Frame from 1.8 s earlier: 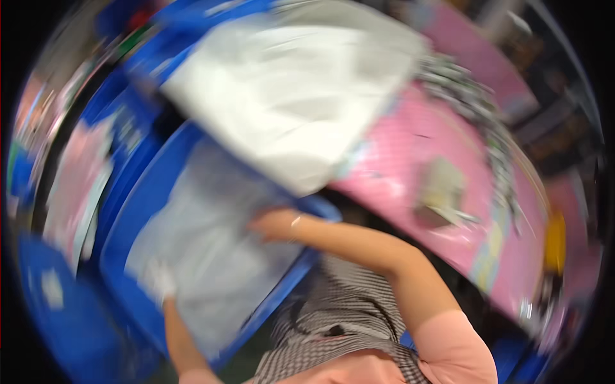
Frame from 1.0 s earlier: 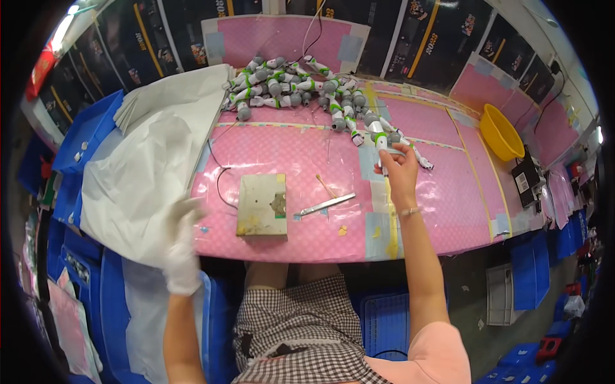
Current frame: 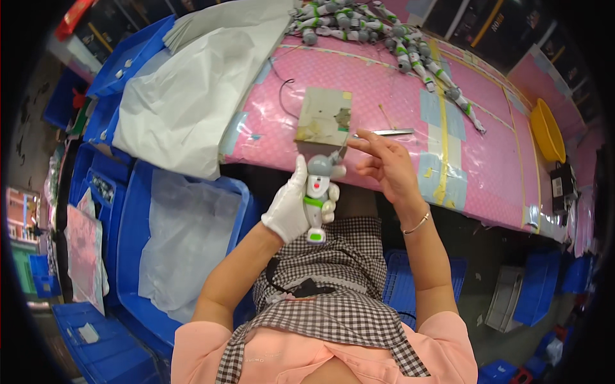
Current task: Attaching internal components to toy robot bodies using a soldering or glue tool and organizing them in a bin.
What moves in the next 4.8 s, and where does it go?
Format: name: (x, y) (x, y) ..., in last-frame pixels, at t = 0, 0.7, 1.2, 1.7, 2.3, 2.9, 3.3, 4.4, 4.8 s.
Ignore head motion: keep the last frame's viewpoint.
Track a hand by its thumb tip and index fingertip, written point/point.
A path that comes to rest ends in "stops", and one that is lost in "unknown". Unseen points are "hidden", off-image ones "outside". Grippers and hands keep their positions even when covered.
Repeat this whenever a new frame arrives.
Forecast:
white and green toy robot arm: (316, 197) (321, 175) (320, 158) (295, 181) (213, 337) hidden hidden (192, 328) (192, 328)
white and green toy robot arm: (401, 55) (401, 55) (401, 55) hidden hidden (408, 59) (373, 64) (252, 162) (264, 172)
left hand: (296, 157)/(340, 173) (340, 175)/(335, 171) (330, 135)/(340, 144) (305, 162)/(306, 166) (211, 327)/(208, 333) (192, 316)/(188, 321) (231, 141)/(220, 120) (230, 139)/(264, 130) (248, 150)/(272, 145)
right hand: (370, 139)/(359, 138) (360, 129)/(359, 129) (356, 128)/(358, 133) (365, 113)/(362, 112) (427, 84)/(421, 79) (405, 65)/(414, 60) (398, 73)/(401, 61) (274, 220)/(267, 195) (303, 230)/(286, 193)

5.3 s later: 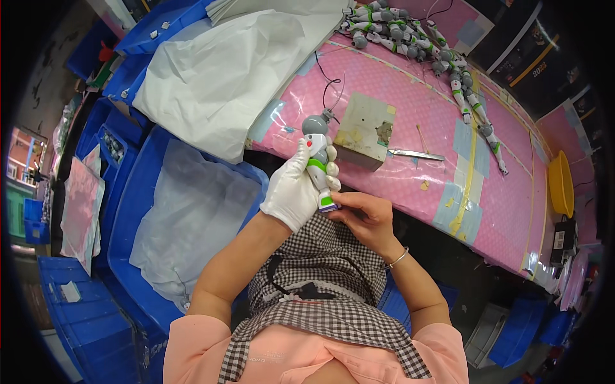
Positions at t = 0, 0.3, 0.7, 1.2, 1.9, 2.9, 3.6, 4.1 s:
white and green toy robot arm: (318, 165) (335, 186) (351, 197) (358, 164) (353, 159) (161, 31) stops
white and green toy robot arm: hidden hidden hidden hidden hidden hidden (409, 31) (366, 113)
left hand: (300, 141)/(328, 144) (325, 167)/(340, 177) (360, 195)/(359, 195) (365, 150)/(369, 157) (365, 148)/(365, 155) (165, 27)/(159, 31) (202, 33)/(201, 19) (383, 101)/(378, 76)
right hand: (331, 217)/(332, 197) (386, 144)/(374, 140) (402, 143)/(393, 140) (393, 144)/(394, 142) (390, 141)/(394, 144) (478, 167)/(476, 165) (406, 35)/(411, 29) (446, 135)/(419, 119)

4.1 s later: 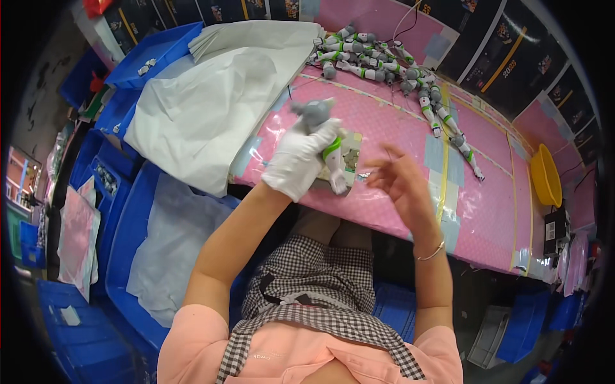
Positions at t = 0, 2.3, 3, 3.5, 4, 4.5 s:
white and green toy robot arm: (329, 146) (320, 200) (187, 200) (241, 228) (231, 227) (231, 226)
white and green toy robot arm: (428, 111) (428, 111) (437, 113) (462, 113) (387, 154) (299, 171)
left hand: (342, 134)/(339, 110) (336, 185)/(337, 188) (190, 186)/(191, 184) (237, 217)/(236, 225) (233, 217)/(227, 215) (288, 151)/(302, 146)
right hand: (405, 157)/(380, 145) (363, 169)/(365, 169) (440, 125)/(447, 113) (472, 132)/(472, 128) (415, 173)/(405, 185) (353, 192)/(328, 183)

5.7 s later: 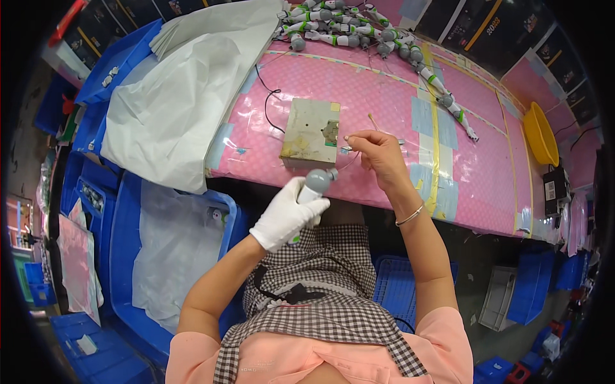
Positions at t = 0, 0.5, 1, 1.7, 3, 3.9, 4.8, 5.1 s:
white and green toy robot arm: (305, 204) (303, 177) (304, 178) (209, 237) (216, 233) stops
white and green toy robot arm: (430, 78) (430, 78) (430, 78) (428, 68) (312, 181) (267, 186) (324, 222) (308, 195)
left hand: (325, 202)/(319, 194) (313, 160)/(318, 162) (314, 164)/(317, 164) (202, 223)/(205, 229) (301, 168)/(311, 154) (236, 157)/(277, 149) (307, 183)/(342, 199) (317, 176)/(322, 175)
right hand: (353, 140)/(348, 139) (344, 140)/(345, 141) (349, 135)/(351, 140) (445, 80)/(445, 67) (374, 208)/(352, 187) (307, 222)/(298, 211) (348, 142)/(344, 145) (344, 139)/(341, 147)

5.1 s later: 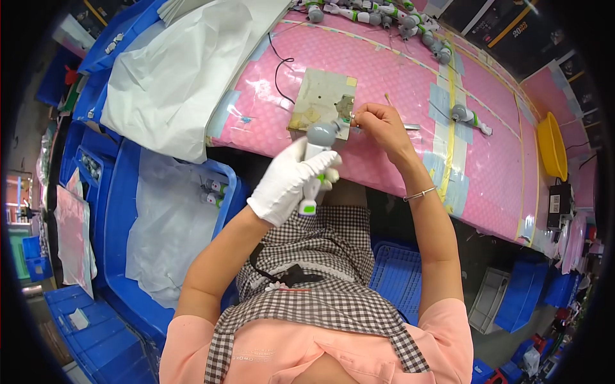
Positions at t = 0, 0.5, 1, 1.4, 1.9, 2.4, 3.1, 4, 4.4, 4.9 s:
white and green toy robot arm: (315, 168) (315, 145) (216, 167) (184, 204) (226, 213) (211, 212) stops
white and green toy robot arm: (472, 119) (472, 119) (472, 119) (494, 100) (465, 84) (321, 147) (286, 143) (313, 112) (308, 111) (308, 113)
thin yellow-tipped applicator stick: (388, 99) (388, 99) (388, 99) (388, 99) (388, 99) (388, 99) (388, 99) (390, 87) (338, 111) (332, 116)
left hand: (327, 149)/(332, 148) (324, 120)/(333, 124) (192, 142)/(229, 130) (160, 194)/(179, 182) (220, 202)/(220, 208) (205, 197)/(187, 198) (257, 107)/(292, 102) (306, 110)/(297, 101) stops
right hand: (357, 114)/(354, 122) (358, 109)/(358, 121) (472, 108)/(471, 92) (490, 110)/(491, 102) (466, 90)/(463, 83) (328, 167)/(335, 138) (312, 190)/(300, 173) (390, 98)/(396, 98) (332, 126)/(335, 118) (336, 126)/(339, 122)

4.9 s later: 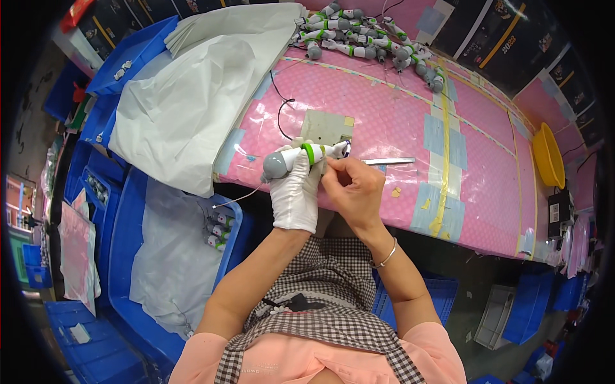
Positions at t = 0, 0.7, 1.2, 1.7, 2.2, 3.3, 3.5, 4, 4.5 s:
white and green toy robot arm: (306, 155) (305, 154) (290, 140) (312, 199) (319, 230) (317, 190) (300, 207) (226, 253) (214, 263)
thin yellow-tipped applicator stick: (328, 157) (332, 156) (390, 125) (384, 139) (378, 153) stops
left hand: (306, 153)/(296, 146) (306, 152)/(298, 148) (282, 141)/(273, 117) (288, 158)/(333, 166) (309, 193)/(340, 208) (326, 167)/(333, 171) (298, 188)/(299, 186) (220, 243)/(221, 249) (214, 255)/(213, 259)
right hand: (332, 166)/(334, 162) (329, 167)/(333, 167) (393, 137)/(394, 134) (370, 136)/(359, 136) (369, 153)/(359, 151) (355, 146)/(357, 159) (388, 137)/(380, 139) (435, 150)/(429, 142) (440, 99)/(447, 92)

